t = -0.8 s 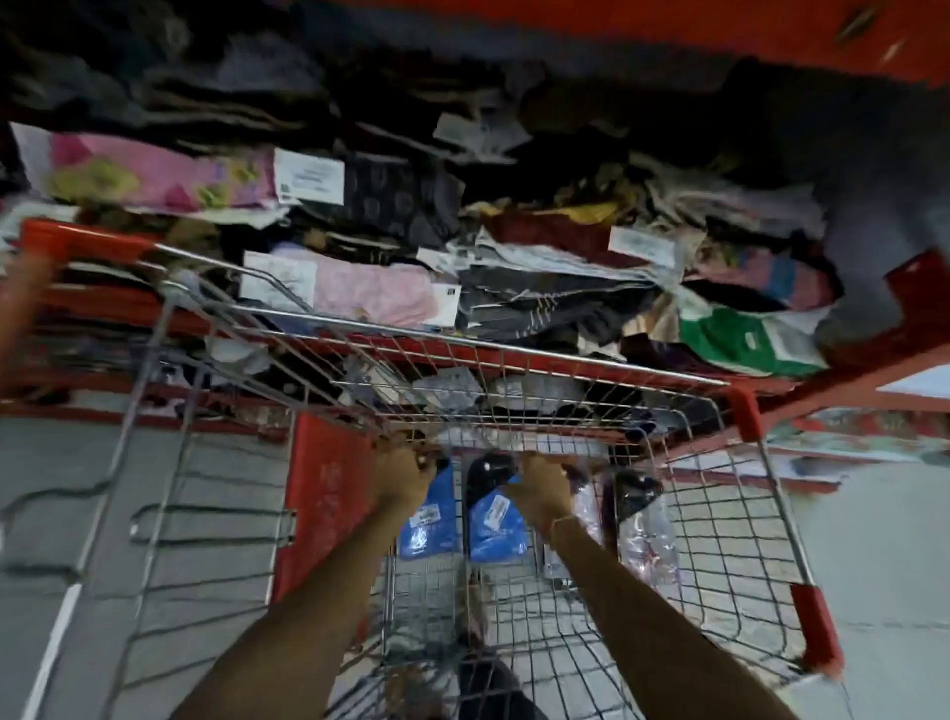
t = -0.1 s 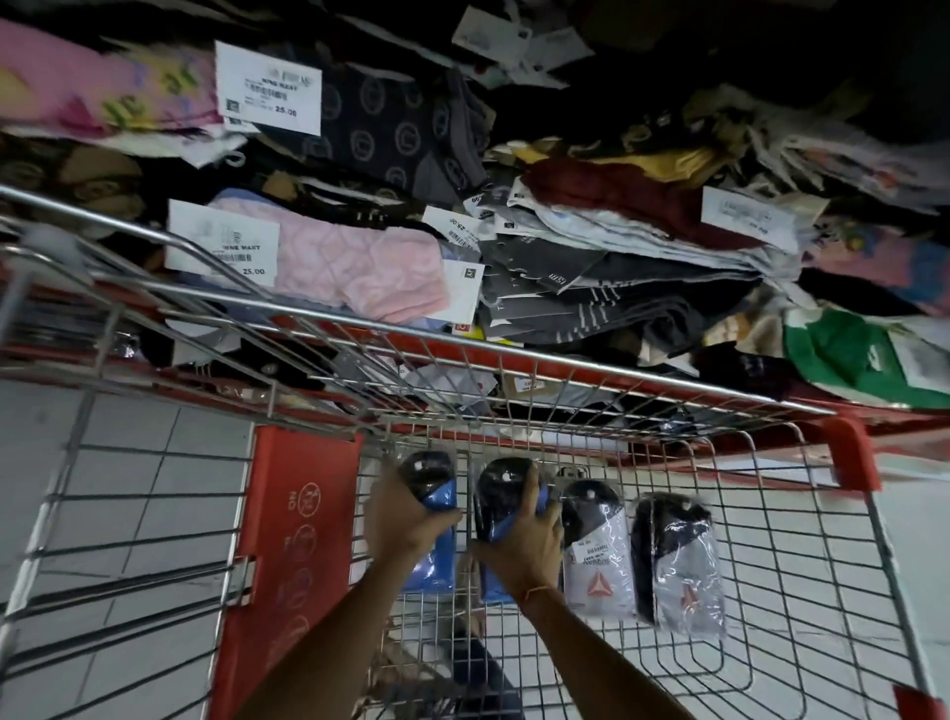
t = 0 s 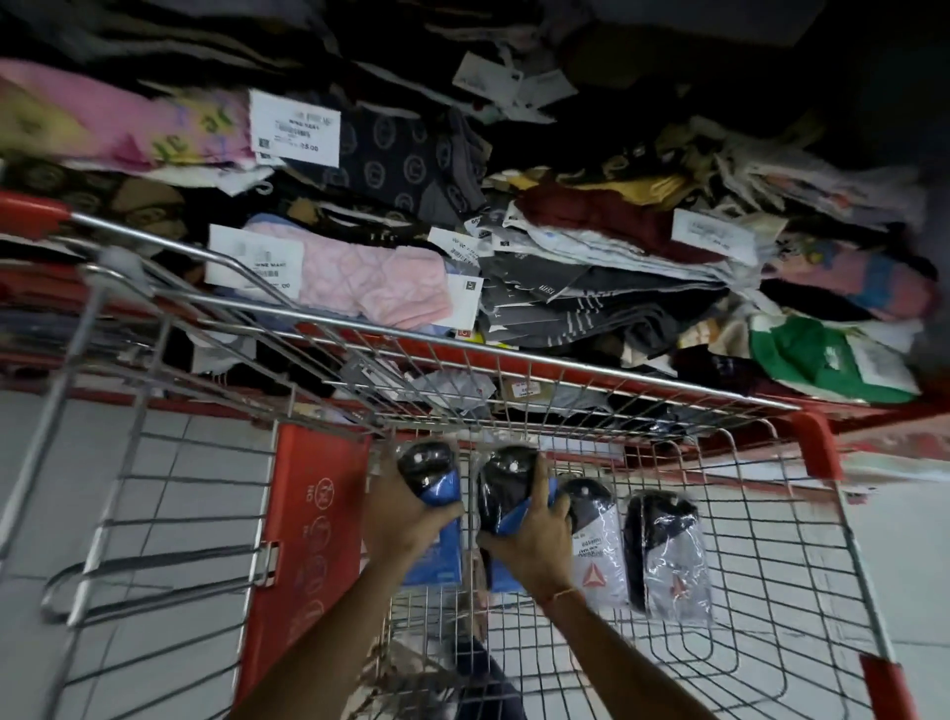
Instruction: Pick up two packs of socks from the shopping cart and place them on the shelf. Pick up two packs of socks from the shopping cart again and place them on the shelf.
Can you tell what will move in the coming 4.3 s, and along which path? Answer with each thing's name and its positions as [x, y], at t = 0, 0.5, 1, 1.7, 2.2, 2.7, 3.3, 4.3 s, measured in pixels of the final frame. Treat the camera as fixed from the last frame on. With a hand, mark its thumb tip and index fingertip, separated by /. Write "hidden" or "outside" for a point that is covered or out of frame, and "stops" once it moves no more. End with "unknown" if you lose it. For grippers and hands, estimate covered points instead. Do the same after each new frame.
blue and black sock pack: [430, 512] [396, 466] hidden hidden outside stops
blue and black sock pack: [512, 517] [649, 402] hidden hidden outside stops
grey and black Reebok sock pack: [592, 543] [592, 543] [592, 543] [592, 543] [592, 543] [592, 543] [598, 542] outside
grey and black Reebok sock pack: [671, 558] [671, 558] [671, 558] [671, 558] [671, 558] [671, 558] [661, 551] outside
left hand: [465, 503]/[400, 447] [510, 466]/[319, 212] unknown
right hand: [474, 537]/[546, 452] [540, 449]/[804, 230] unknown

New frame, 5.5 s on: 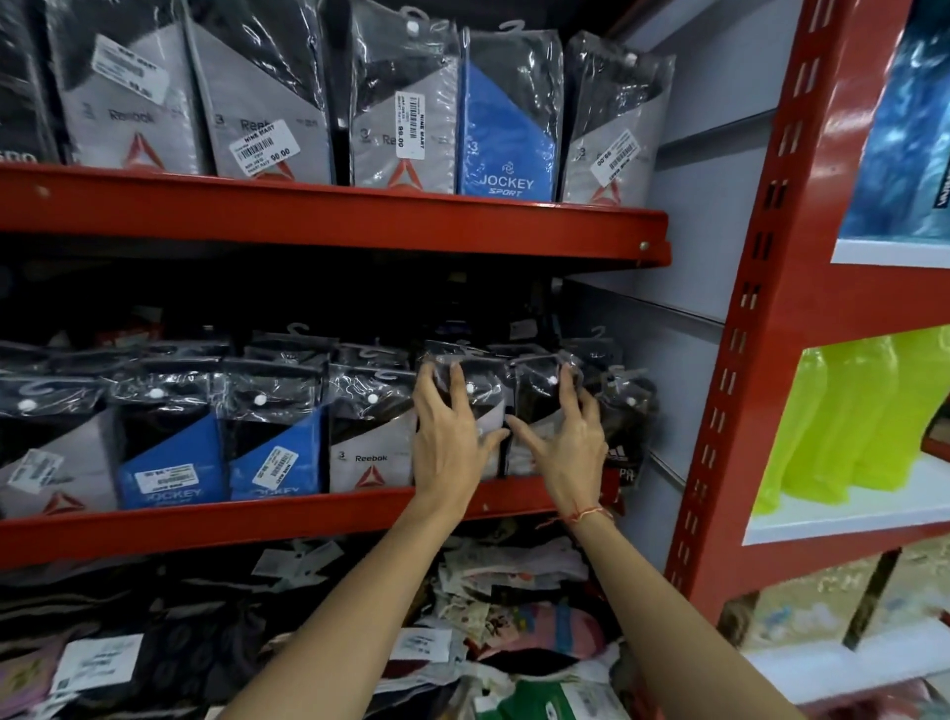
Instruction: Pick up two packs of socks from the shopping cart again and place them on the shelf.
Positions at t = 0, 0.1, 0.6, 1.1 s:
left hand: [506, 424]/[448, 361] [499, 432]/[448, 362] [352, 432]/[364, 357] [277, 450]/[243, 340]
right hand: [509, 416]/[569, 363] [509, 427]/[566, 371] [455, 436]/[454, 352] [329, 446]/[343, 351]

